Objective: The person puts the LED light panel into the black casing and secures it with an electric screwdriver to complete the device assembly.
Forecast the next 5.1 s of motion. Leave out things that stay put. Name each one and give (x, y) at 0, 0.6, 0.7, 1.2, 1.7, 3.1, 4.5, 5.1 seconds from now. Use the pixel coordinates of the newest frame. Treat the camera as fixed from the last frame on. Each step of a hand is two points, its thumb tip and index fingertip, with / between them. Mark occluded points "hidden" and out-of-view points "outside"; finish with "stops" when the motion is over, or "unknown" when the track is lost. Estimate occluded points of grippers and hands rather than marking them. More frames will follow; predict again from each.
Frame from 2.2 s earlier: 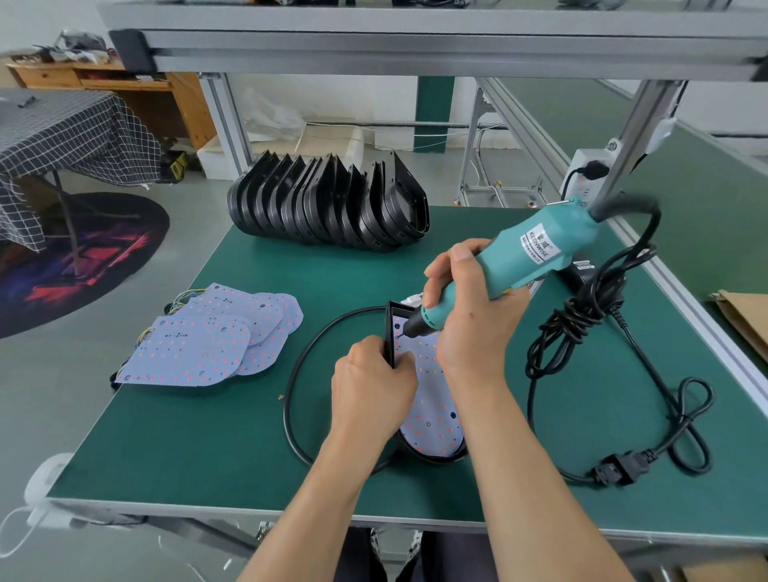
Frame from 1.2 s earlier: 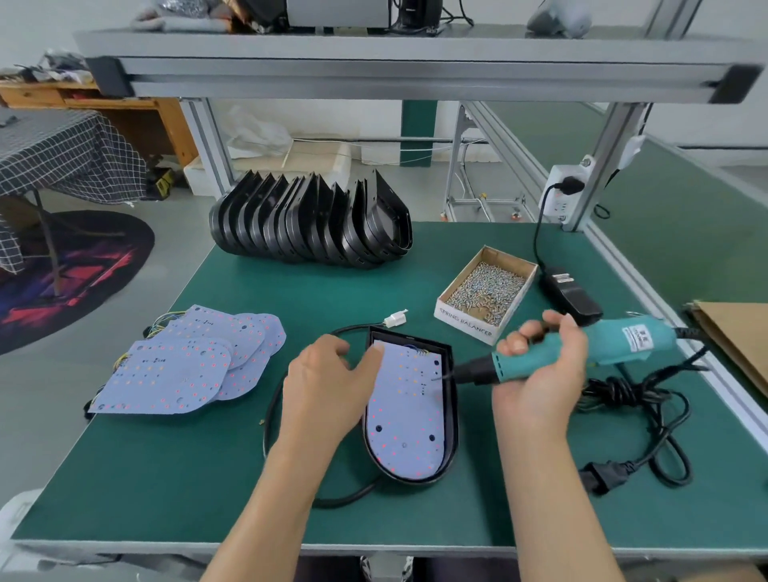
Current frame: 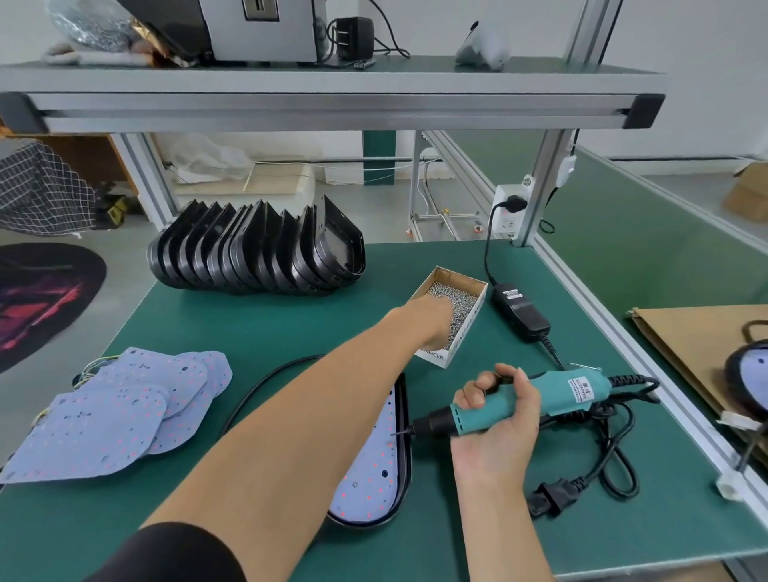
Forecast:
teal electric screwdriver: (518, 402) (518, 400) (514, 396) (525, 366) (520, 370) (516, 361) (496, 350) (491, 348)
black casing with fitted LED panel: (374, 454) (374, 454) (374, 454) (374, 454) (374, 454) (366, 439) stops
small silver screw: hidden (409, 298) (388, 318) (370, 379) (370, 386) (390, 400) hidden hidden
left hand: (423, 326)/(434, 325) (406, 304)/(410, 303) (378, 321)/(389, 316) (360, 367)/(364, 382) (362, 371)/(369, 396) (353, 417)/(324, 424) (345, 412)/(320, 421) (346, 411)/(322, 419)
right hand: (504, 369)/(496, 373) (503, 368)/(492, 370) (502, 364)/(490, 367) (531, 324)/(513, 328) (523, 326)/(505, 331) (497, 333)/(490, 341) (464, 329)/(462, 333) (459, 328)/(460, 336)

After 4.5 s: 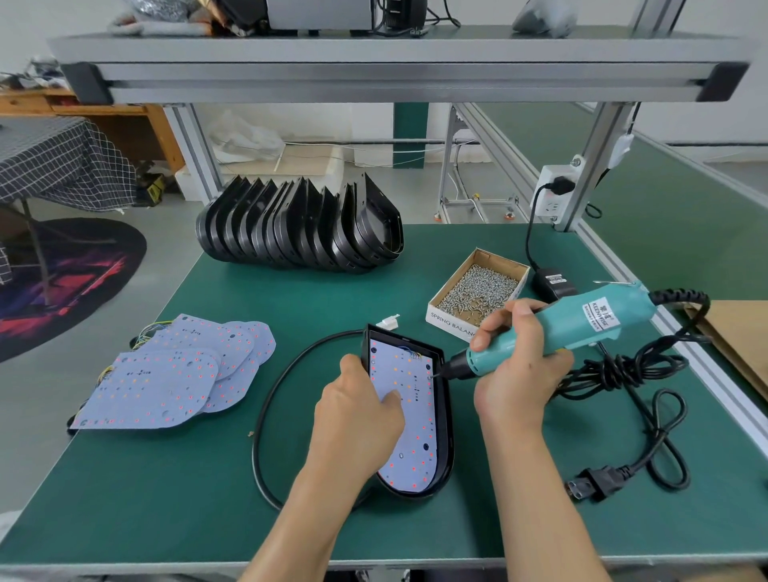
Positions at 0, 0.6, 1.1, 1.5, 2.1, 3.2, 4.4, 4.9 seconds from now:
teal electric screwdriver: (552, 329) (547, 327) (546, 327) (547, 325) (514, 370) (505, 383) stops
black casing with fitted LED panel: (408, 410) (409, 411) (408, 411) (406, 411) (343, 383) (354, 396) (414, 388) outside
left hand: (388, 385)/(364, 392) (388, 384)/(366, 390) (387, 385)/(364, 390) (386, 386)/(362, 392) (327, 360)/(319, 362) (302, 381)/(294, 357) (438, 263)/(456, 258) (590, 300)/(608, 294)
right hand: (516, 307)/(511, 312) (510, 307)/(510, 315) (508, 308)/(510, 315) (513, 303)/(507, 310) (497, 346)/(503, 348) (390, 399)/(412, 421) (467, 333)/(456, 325) outside

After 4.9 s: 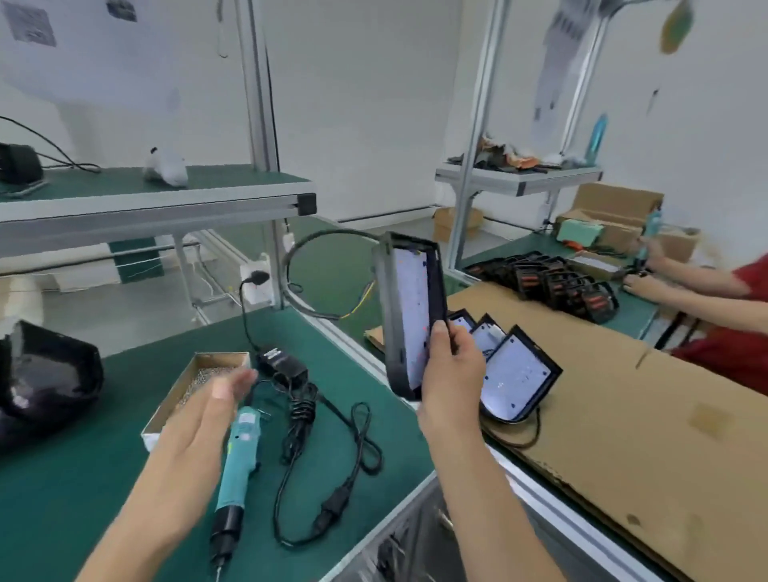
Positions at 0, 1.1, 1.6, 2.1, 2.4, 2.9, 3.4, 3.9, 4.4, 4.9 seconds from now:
empty black casing: (54, 372) (54, 372) (54, 372) (54, 372) (54, 372) (54, 372) (38, 360) (57, 314) outside outside
left hand: (214, 384)/(250, 367) (251, 464)/(277, 452) (143, 522)/(140, 580) outside outside outside outside outside outside outside

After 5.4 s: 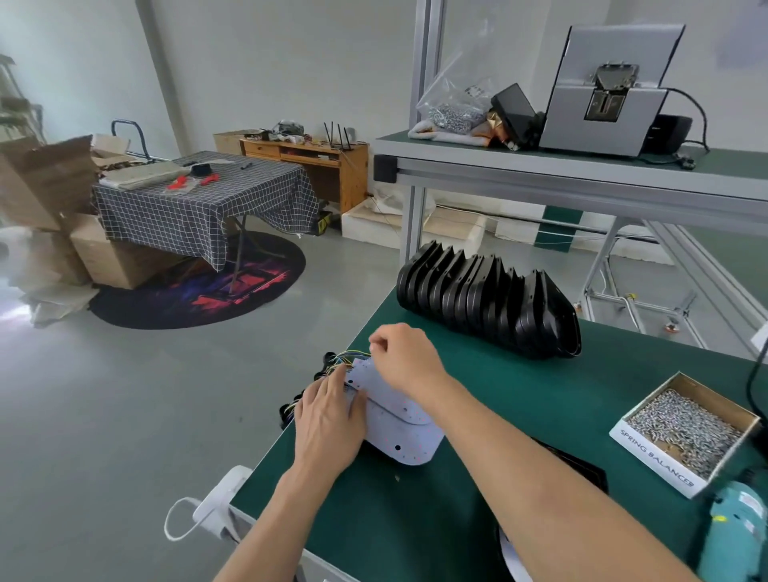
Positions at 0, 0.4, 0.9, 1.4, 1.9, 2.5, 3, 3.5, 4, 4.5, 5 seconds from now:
empty black casing: (570, 474) (570, 474) (570, 474) (570, 474) (570, 474) (570, 474) (570, 474) (540, 524) (550, 521) (560, 521) (560, 521)
white LED panel with cable: (390, 394) (380, 393) (363, 341) (484, 267) (697, 330) (655, 487) (620, 564) (634, 566) (619, 554) (642, 570) (618, 558)
left hand: (357, 393)/(347, 368) (355, 397)/(338, 364) (344, 385)/(347, 368) (342, 354)/(307, 332) (274, 328)/(275, 348) (488, 335)/(484, 388) (578, 435)/(557, 432) (529, 484)/(493, 481) (533, 471)/(516, 463) (529, 468)/(511, 468) (546, 478)/(530, 468)
right hand: (379, 347)/(371, 353) (358, 347)/(361, 358) (352, 275)/(348, 289) (512, 121)/(497, 130) (731, 138)/(711, 143) (637, 366)/(598, 367) (589, 410)/(583, 415) (607, 432)/(608, 443) (596, 421)/(598, 433) (618, 429)/(620, 442) (602, 423)/(606, 439)

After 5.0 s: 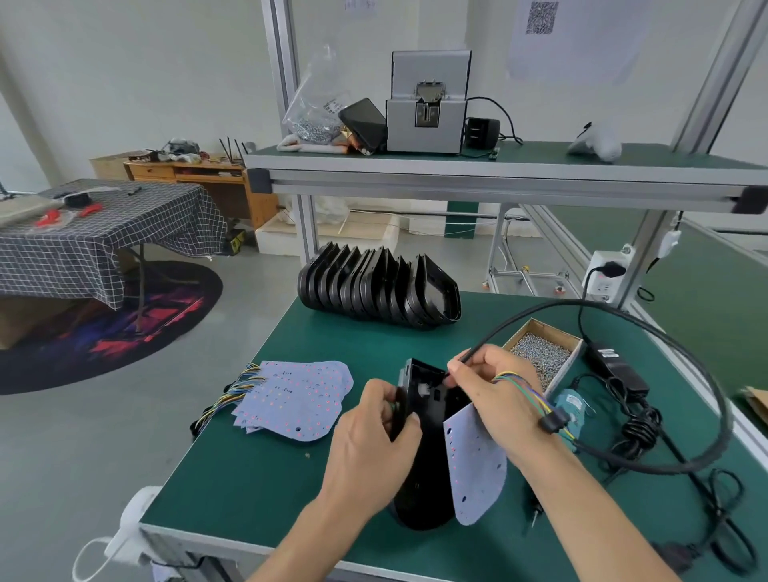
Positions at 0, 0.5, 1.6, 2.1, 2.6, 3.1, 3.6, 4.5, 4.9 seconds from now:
empty black casing: (426, 444) (426, 427) (510, 210) (430, 297) (419, 335) (417, 353) (406, 369) (398, 359) (399, 364)
white LED panel with cable: (475, 462) (491, 479) (553, 380) (511, 440) (497, 450) (491, 470) (466, 468) (462, 461) (461, 458)
left hand: (413, 414)/(399, 409) (413, 409)/(403, 389) (402, 392)/(396, 395) (403, 284)/(412, 262) (380, 285)/(415, 291) (376, 281)/(398, 309) (381, 317)/(401, 348) (387, 313)/(377, 326) (382, 320)/(373, 332)
right hand: (451, 363)/(453, 373) (434, 380)/(450, 396) (520, 240)/(534, 257) (451, 325)/(459, 333) (439, 365)/(426, 344) (439, 337)/(423, 339) (409, 347)/(414, 342) (399, 331)/(396, 332) (390, 344)/(380, 337)

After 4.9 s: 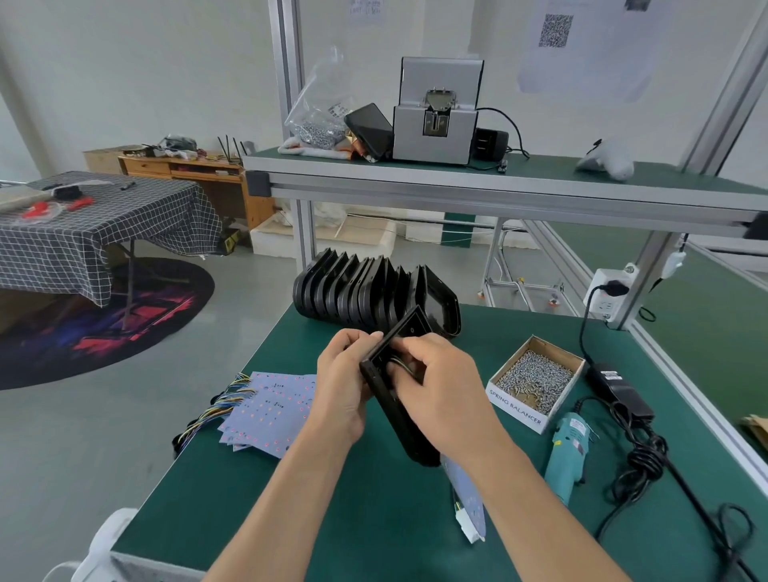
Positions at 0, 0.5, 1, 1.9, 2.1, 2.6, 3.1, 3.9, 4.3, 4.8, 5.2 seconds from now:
empty black casing: (402, 388) (410, 389) (408, 382) (402, 381) (405, 377) (406, 366) (415, 372) (445, 407) (446, 399) (441, 374) (415, 353)
white LED panel with cable: (466, 492) (462, 479) (449, 469) (440, 472) (448, 474) (435, 455) (451, 453) (493, 446) (487, 450) (467, 435) (467, 415)
left hand: (384, 337)/(374, 349) (393, 334)/(384, 339) (388, 337)/(385, 339) (387, 343)/(379, 349) (388, 345)/(388, 349) (387, 344)/(393, 332) (403, 329)/(403, 321) (403, 343)/(403, 362) (428, 364)/(404, 351) (451, 356)/(469, 384) (396, 326)/(435, 343)
right hand: (392, 363)/(381, 355) (392, 355)/(394, 352) (401, 354)/(391, 348) (401, 347)/(397, 347) (401, 344)/(393, 344) (417, 353)/(415, 371) (435, 355)/(437, 297) (498, 365)/(483, 349) (500, 364)/(482, 347) (487, 347)/(477, 337) (427, 423)/(481, 331)

